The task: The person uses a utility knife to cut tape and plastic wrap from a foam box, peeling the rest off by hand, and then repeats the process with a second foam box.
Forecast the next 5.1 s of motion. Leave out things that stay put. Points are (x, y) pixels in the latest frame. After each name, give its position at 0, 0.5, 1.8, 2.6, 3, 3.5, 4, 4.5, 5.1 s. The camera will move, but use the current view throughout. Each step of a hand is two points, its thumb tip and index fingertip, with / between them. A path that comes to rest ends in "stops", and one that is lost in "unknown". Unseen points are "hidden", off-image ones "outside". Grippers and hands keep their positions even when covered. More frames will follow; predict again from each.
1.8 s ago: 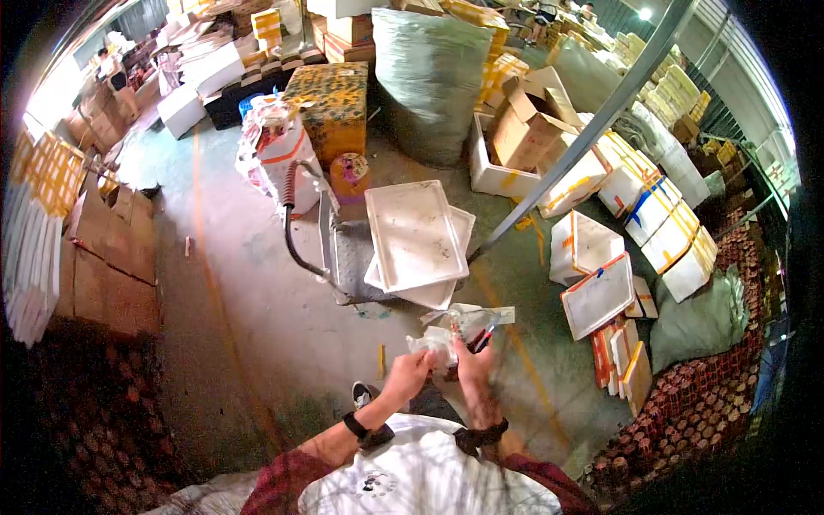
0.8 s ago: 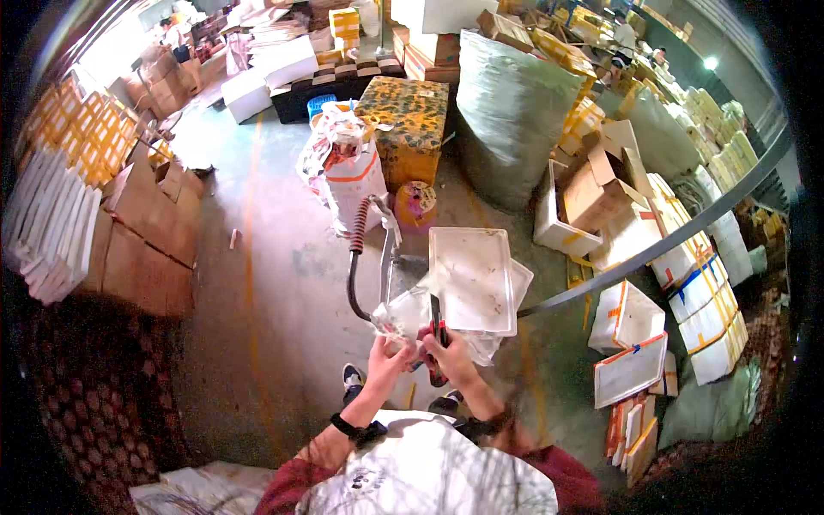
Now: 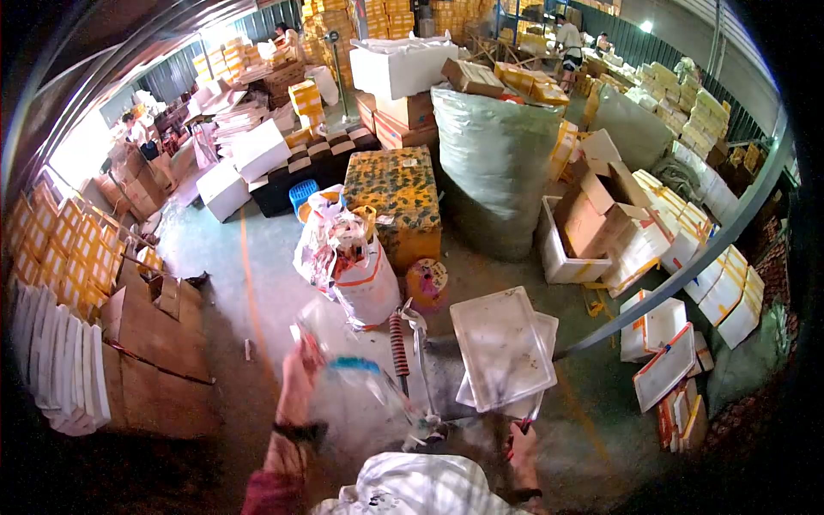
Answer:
red and black utility knife: (519, 431) (481, 434) (419, 469) (412, 496) outside outside outside (686, 474) (698, 414)
crumpled bunch of clear plastic wrap and tape: (337, 360) (306, 175) (335, 210) (353, 234) hidden hidden hidden hidden hidden
left hand: (297, 337)/(309, 337) (282, 170)/(291, 175) (314, 226)/(315, 222) (365, 371)/(367, 372) (455, 500)/(453, 500) unknown
right hand: (513, 425)/(514, 425) (473, 426)/(474, 429) (413, 464)/(415, 472) (414, 490)/(412, 491) outside outside outside (685, 470)/(682, 472) (697, 412)/(697, 416)

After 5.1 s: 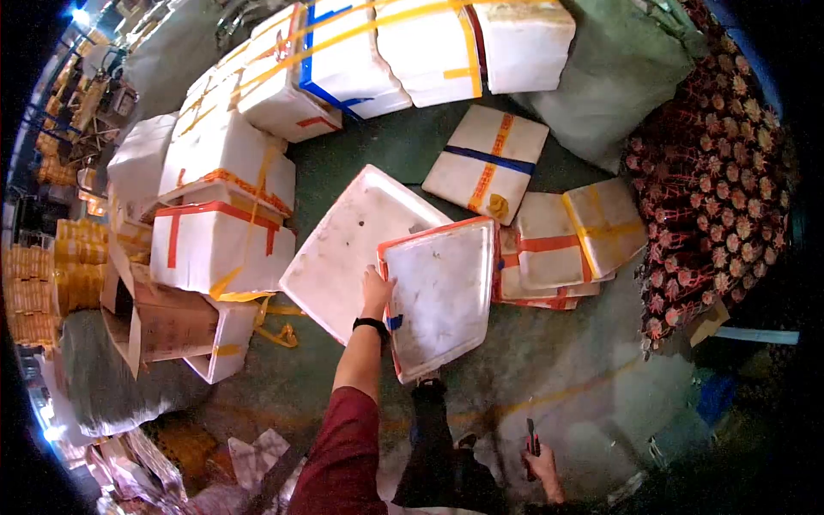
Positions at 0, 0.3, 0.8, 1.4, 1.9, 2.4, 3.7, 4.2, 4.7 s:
red and black utility knife: (532, 444) (540, 413) (643, 328) (721, 434) (697, 455) (692, 437) (695, 481) (713, 453) hidden
white foam box lid: (438, 296) (440, 295) (525, 332) (600, 385) (593, 361) (577, 252) (554, 407) (574, 391) (594, 388)
orange and blue packing tape: (391, 315) (397, 317) (539, 334) (643, 394) (559, 468) (617, 240) (470, 439) (532, 439) (609, 409)
left hand: (393, 279)/(375, 271) (406, 277)/(395, 274) (549, 408)/(543, 372) unknown
right hand: (522, 452)/(528, 454) (531, 421)/(536, 424) (612, 363)/(632, 311) (694, 470)/(716, 434) (678, 487)/(687, 449) (661, 482)/(670, 441) (672, 507)/(676, 496) (700, 470)/(703, 453) unknown

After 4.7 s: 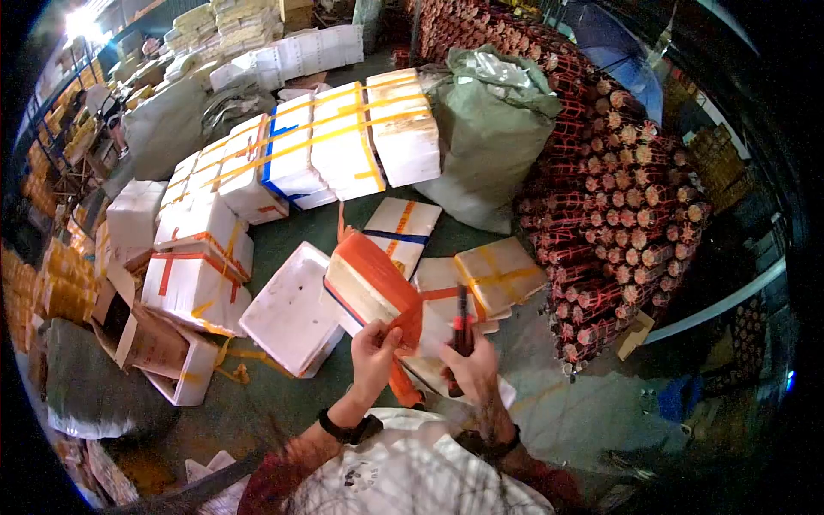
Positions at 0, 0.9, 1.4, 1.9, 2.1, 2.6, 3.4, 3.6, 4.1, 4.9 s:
red and black utility knife: (461, 333) (469, 353) (455, 357) (517, 378) (524, 364) (515, 361) (463, 302) (436, 304) (522, 321) (582, 330)
white foam box lid: (415, 328) (402, 340) (401, 339) (398, 349) (410, 340) (394, 315) (363, 269) (322, 265) (376, 251) (421, 252)
orange and blue packing tape: (393, 309) (366, 316) (368, 314) (308, 335) (335, 316) (323, 295) (392, 291) (361, 302) (298, 318) (261, 324)
left hand: (398, 330)/(390, 343) (328, 354)/(342, 343) (376, 339)/(371, 337) (290, 333)/(292, 335) (291, 343)/(292, 338) (307, 289)/(294, 279) (391, 305)/(391, 305) (360, 304)/(358, 304) (234, 300)/(231, 296) (191, 315)/(191, 296)
right hand: (444, 346)/(458, 335) (448, 366)/(456, 365) (439, 377)/(448, 380) (507, 395)/(510, 386) (511, 374)/(512, 368) (502, 375)/(501, 362) (438, 319)/(466, 270) (413, 318)/(429, 303) (507, 325)/(511, 323) (569, 340)/(570, 318)

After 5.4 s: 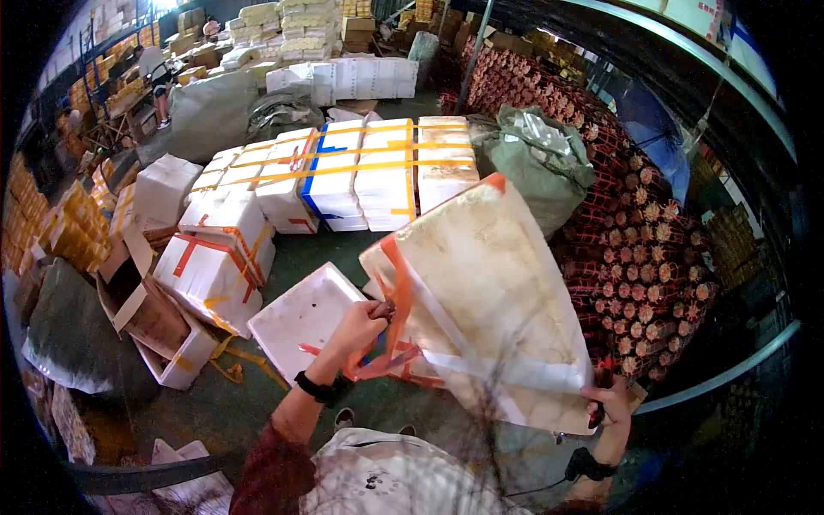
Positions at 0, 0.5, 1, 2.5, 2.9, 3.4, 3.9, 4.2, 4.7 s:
red and black utility knife: (600, 389) (611, 398) (626, 420) (527, 354) (556, 358) (555, 363) (548, 368) (523, 362) (569, 385)
white foam box lid: (479, 309) (502, 322) (529, 340) (437, 366) (438, 363) (451, 369) (441, 376) (437, 343) (454, 309)
orange and blue packing tape: (386, 335) (424, 349) (431, 341) (359, 356) (344, 344) (381, 348) (313, 297) (357, 291) (362, 359)
left hand: (381, 319)/(381, 317) (433, 337)/(426, 313) (424, 318)/(430, 314) (355, 330)/(362, 326) (316, 364)/(311, 326) (346, 343)/(349, 338) (258, 261)/(265, 265) (304, 263)/(321, 256) (276, 344)/(276, 338)
right hand: (585, 389)/(594, 374) (591, 403)/(602, 389) (613, 423)/(617, 417) (506, 375)/(519, 358) (538, 367)/(547, 360) (536, 373)/(547, 368) (526, 383)/(537, 365) (502, 383)/(514, 372) (538, 389)/(552, 372)

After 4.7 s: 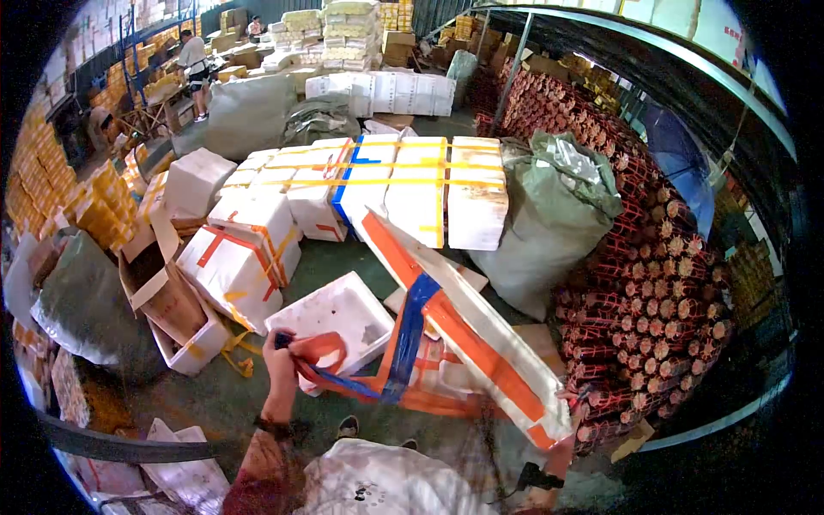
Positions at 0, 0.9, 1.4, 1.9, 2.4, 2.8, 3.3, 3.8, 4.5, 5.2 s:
red and black utility knife: (574, 415) (563, 421) (554, 421) (556, 407) (533, 290) (536, 306) (539, 352) (581, 344) (574, 363) (611, 381)
white foam box lid: (470, 328) (476, 342) (471, 347) (450, 336) (480, 304) (472, 325) (474, 339) (489, 347) (502, 352) (515, 375)
orange and blue packing tape: (373, 367) (362, 346) (358, 360) (380, 342) (387, 333) (384, 363) (370, 345) (391, 361) (401, 343) (310, 339)
left hand: (291, 343)/(292, 337) (334, 303)/(340, 315) (360, 288)/(356, 298) (369, 282)/(373, 293) (438, 359)/(432, 355) (440, 366)/(432, 364) (410, 358)/(401, 360) (428, 372)/(429, 363) (446, 358)/(438, 356) (283, 324)/(279, 326)
right hand: (543, 415)/(559, 400) (545, 419)/(557, 405) (544, 417)/(548, 403) (541, 416)/(549, 401) (515, 285)/(525, 281) (518, 294)/(517, 306) (556, 327)/(551, 333) (563, 320)/(559, 332) (575, 338)/(570, 347) (618, 362)/(614, 367)

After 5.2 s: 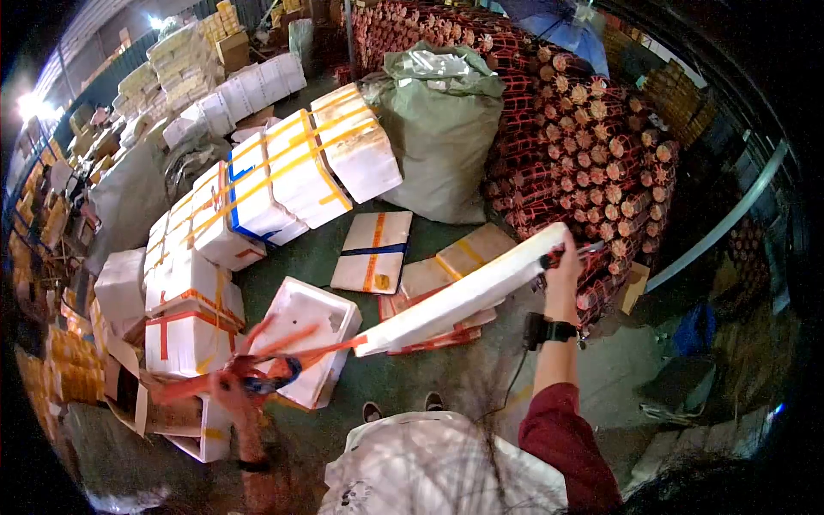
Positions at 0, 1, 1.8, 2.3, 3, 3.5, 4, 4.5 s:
red and black utility knife: (566, 255) (586, 268) (577, 283) (515, 323) (449, 312) (459, 322) (471, 329) (463, 338)
white foam box lid: (463, 296) (441, 300) (425, 314) (386, 337) (383, 341) (391, 362) (410, 351) (427, 331)
orange and blue packing tape: (257, 371) (302, 369) (319, 357) (318, 351) (310, 356) (314, 382) (318, 349) (328, 341)
left hand: (229, 373)/(228, 377) (289, 375)/(279, 350) (303, 357)/(302, 353) (290, 341)/(291, 339) (288, 354)/(286, 352) (292, 378)/(302, 362) (309, 360)/(308, 324) (371, 360)/(371, 341)
right hand: (563, 233)/(562, 239) (596, 247)/(591, 236) (579, 276)/(576, 269) (512, 301)/(520, 289) (425, 332)/(435, 312) (440, 346)/(447, 327) (461, 354)/(462, 322) (455, 354)/(459, 319)

